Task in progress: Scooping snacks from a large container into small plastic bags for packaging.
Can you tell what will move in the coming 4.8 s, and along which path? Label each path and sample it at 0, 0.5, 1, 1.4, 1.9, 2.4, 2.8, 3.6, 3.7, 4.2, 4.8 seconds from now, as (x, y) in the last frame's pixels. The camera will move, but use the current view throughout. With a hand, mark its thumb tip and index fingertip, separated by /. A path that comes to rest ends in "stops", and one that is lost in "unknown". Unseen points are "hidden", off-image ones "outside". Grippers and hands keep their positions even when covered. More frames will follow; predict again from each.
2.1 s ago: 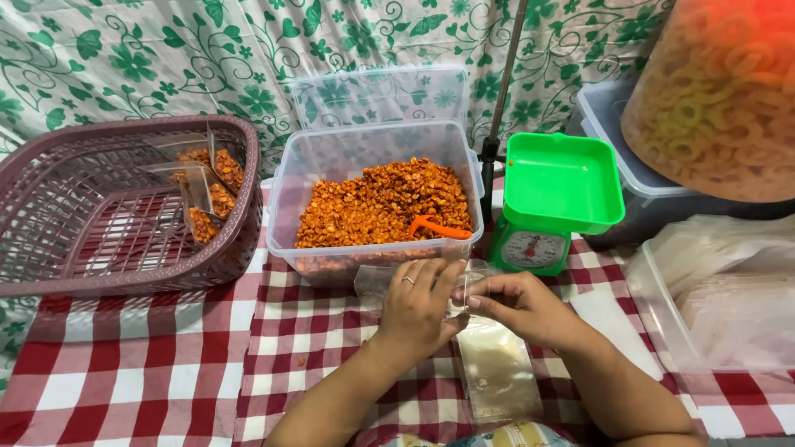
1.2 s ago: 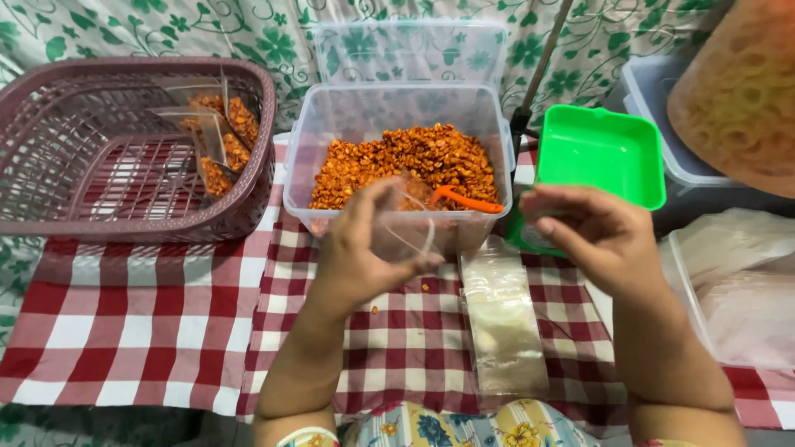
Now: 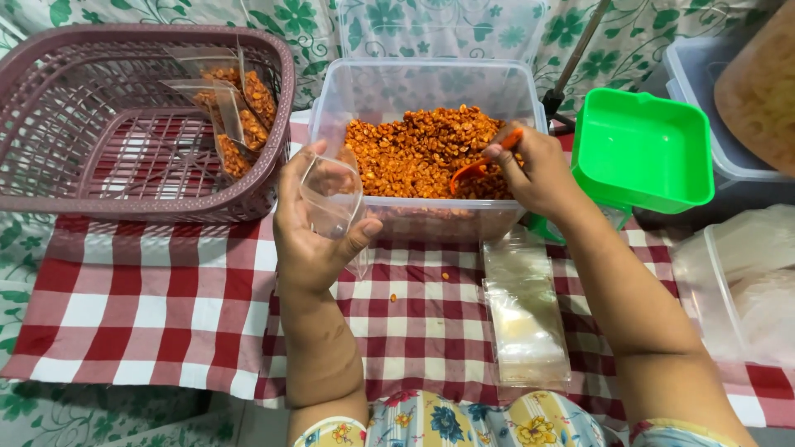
small clear zip bag: (335, 209) (352, 200) (396, 184) (407, 186) (407, 180) (391, 168) (387, 178) (383, 193) (382, 192) (374, 189) (373, 190)
orange plastic scoop: (482, 163) (482, 165) (494, 151) (509, 120) (458, 129) (396, 196) (397, 217) (561, 99) (560, 84) (431, 158) (457, 179)
left hand: (381, 228)/(317, 144) (401, 224)/(341, 144) (433, 220)/(373, 147) (441, 213)/(382, 159) (438, 205)/(380, 158) (390, 197)/(371, 149) (408, 195)/(366, 146) (425, 204)/(370, 147) (422, 205)/(367, 149) (416, 203)/(360, 148) (414, 205)/(355, 146)
right hand: (490, 144)/(492, 153) (492, 138)/(494, 153) (520, 106)/(517, 104) (549, 65)/(548, 65) (470, 80)/(475, 74) (382, 215)/(374, 202) (375, 248)/(359, 247) (632, 112)/(654, 105) (601, 59)/(612, 46) (433, 159)/(428, 153) (460, 180)/(462, 181)

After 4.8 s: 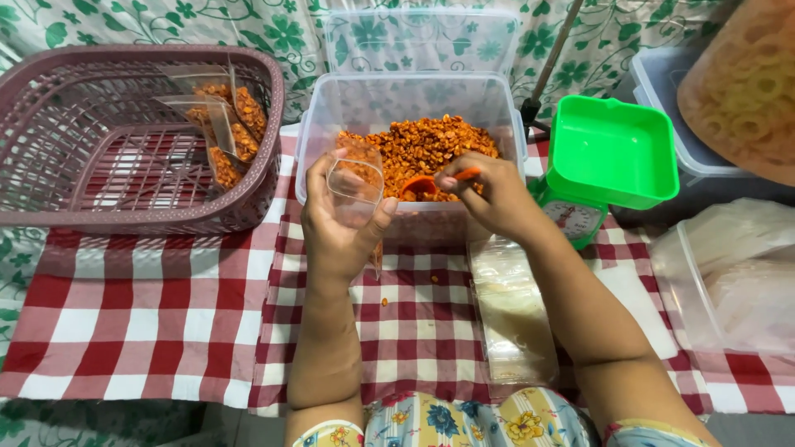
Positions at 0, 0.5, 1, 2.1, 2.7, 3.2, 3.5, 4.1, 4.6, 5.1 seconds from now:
small clear zip bag: (356, 192) (364, 188) (389, 192) (380, 196) (361, 192) (360, 186) (356, 186) (360, 192) (383, 190) (394, 189)
orange plastic scoop: (437, 181) (452, 172) (492, 127) (404, 203) (507, 143) (421, 181) (405, 189) (449, 178) (469, 159) (477, 115)
left hand: (395, 205)/(339, 152) (403, 206)/(347, 151) (419, 212)/(367, 161) (398, 213)/(362, 157) (397, 206)/(350, 156) (392, 203)/(342, 154) (388, 202)/(337, 153) (391, 205)/(340, 157) (411, 216)/(361, 160) (416, 213)/(367, 168)
right hand: (440, 182)/(442, 184) (458, 148)/(454, 148) (524, 80)/(523, 78) (386, 234)/(373, 230) (523, 192)/(519, 196) (427, 181)/(416, 174) (410, 203)/(412, 202) (457, 163)/(457, 162) (489, 119)/(490, 118) (503, 66)/(511, 66)

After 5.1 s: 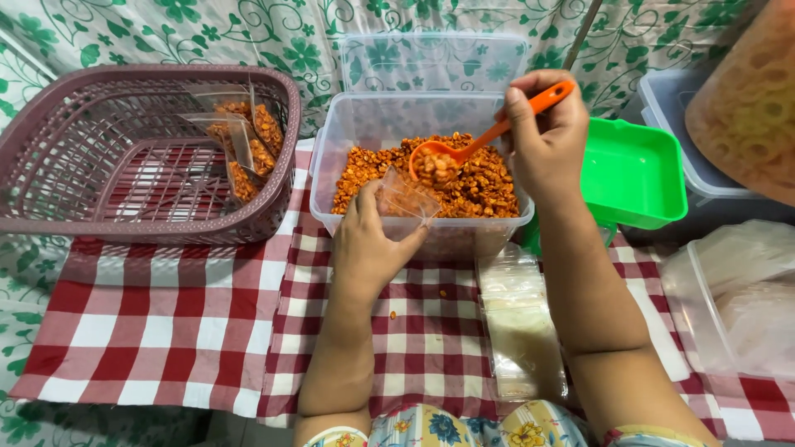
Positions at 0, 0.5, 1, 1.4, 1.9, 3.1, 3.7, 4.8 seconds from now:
small clear zip bag: (405, 204) (387, 200) (374, 203) (380, 206) (380, 207) (386, 209) (402, 210) (413, 215)
orange plastic scoop: (487, 135) (409, 201) (412, 214) (474, 165) (462, 196) (493, 192) (505, 180) (439, 225)
left hand: (427, 227)/(379, 183) (393, 229)/(376, 181) (409, 213)/(369, 176) (409, 214)/(368, 176) (408, 218)/(368, 175) (415, 219)/(371, 174) (430, 233)/(384, 185) (417, 241)/(399, 188)
right hand: (513, 90)/(520, 90) (397, 242)/(378, 230) (412, 262)/(401, 265) (477, 161)/(472, 151) (463, 193)/(467, 189) (513, 164)/(514, 160) (536, 144)/(539, 143) (428, 259)/(406, 254)

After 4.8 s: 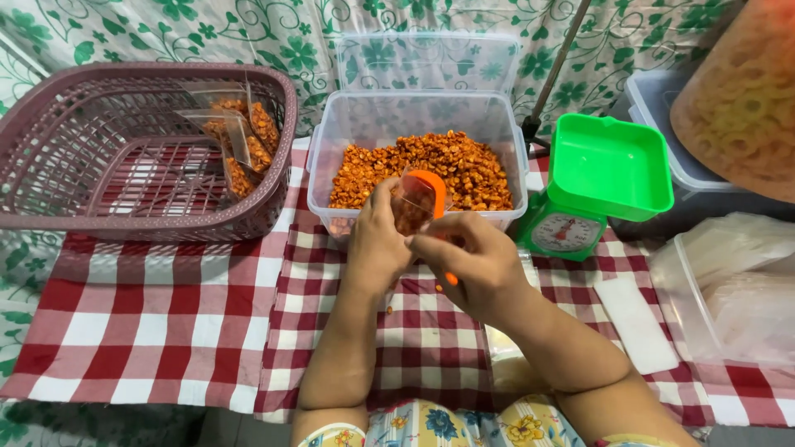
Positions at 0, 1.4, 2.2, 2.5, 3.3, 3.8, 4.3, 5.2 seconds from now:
orange plastic scoop: (439, 214) (441, 189) (451, 198) (458, 194) (499, 135) (440, 190) (521, 159) (464, 199)
left hand: (415, 234)/(397, 182) (437, 220)/(395, 177) (436, 216)/(392, 174) (431, 217)/(387, 173) (427, 216)/(381, 173) (414, 211)/(384, 173) (428, 213)/(390, 173) (432, 217)/(391, 172)
right hand: (428, 247)/(407, 243) (446, 206)/(447, 202) (444, 194)/(445, 191) (466, 176)/(464, 174) (539, 82)/(546, 78) (430, 220)/(424, 223) (541, 206)/(540, 197) (470, 195)/(469, 197)

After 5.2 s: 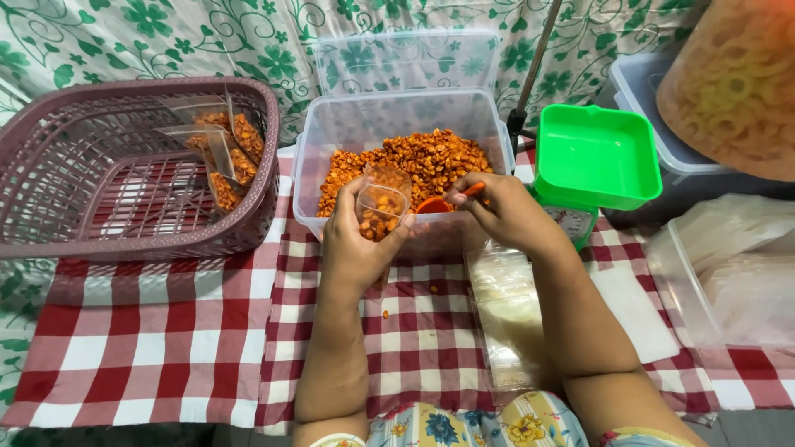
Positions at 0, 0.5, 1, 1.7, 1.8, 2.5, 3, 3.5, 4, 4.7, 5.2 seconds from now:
small clear zip bag: (383, 211) (385, 213) (388, 212) (405, 212) (407, 214) (390, 234) (396, 247) (370, 247) (363, 234) (378, 219) (375, 213)
orange plastic scoop: (447, 200) (460, 194) (474, 184) (491, 160) (478, 167) (428, 219) (500, 155) (442, 191) (428, 197) (454, 159) (399, 175)
left hand: (413, 221)/(371, 178) (415, 224)/(371, 181) (421, 227)/(376, 181) (426, 238)/(384, 187) (429, 236)/(386, 186) (417, 227)/(396, 183) (394, 248)/(402, 183) (381, 260)/(358, 188) (390, 253)/(347, 179) (410, 233)/(361, 179) (406, 224)/(355, 175)
right hand: (453, 195)/(453, 198) (472, 167)/(467, 170) (498, 153)/(497, 146) (526, 122)/(529, 114) (498, 136)/(502, 127) (442, 286)/(424, 295) (523, 193)/(521, 189) (447, 192)/(439, 182) (428, 191)/(420, 185) (476, 118)/(470, 109) (426, 189)/(395, 177)

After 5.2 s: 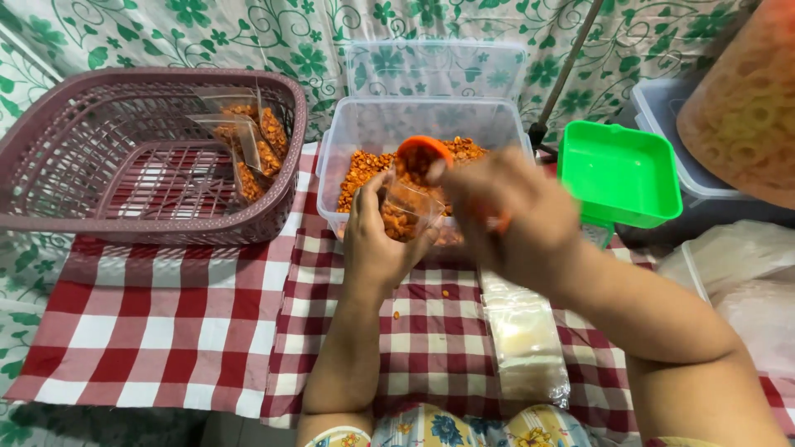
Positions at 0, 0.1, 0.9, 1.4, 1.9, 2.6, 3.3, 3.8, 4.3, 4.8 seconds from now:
small clear zip bag: (405, 211) (403, 210) (411, 250) (407, 250) (552, 117) (655, 116) (659, 126) (690, 130) (709, 139) (709, 139)
orange plastic scoop: (447, 171) (439, 202) (487, 189) (470, 214) hidden hidden hidden hidden hidden (476, 207)
left hand: (435, 223)/(387, 172) (428, 221)/(385, 175) (415, 244)/(414, 181) (376, 266)/(394, 179) (536, 96)/(535, 13) (707, 93)/(682, 54) (686, 141)/(642, 61) (731, 133)/(658, 44) (641, 177)/(597, 72) (500, 201)/(453, 132)
right hand: (470, 187)/(444, 172) (430, 255)/(417, 228) (496, 195)/(489, 185) (474, 216)/(473, 201) (455, 210)/(474, 216) (477, 214)/(478, 221) (525, 283)/(522, 278) (489, 246)/(488, 236) (483, 218)/(481, 202) (487, 214)/(484, 214)

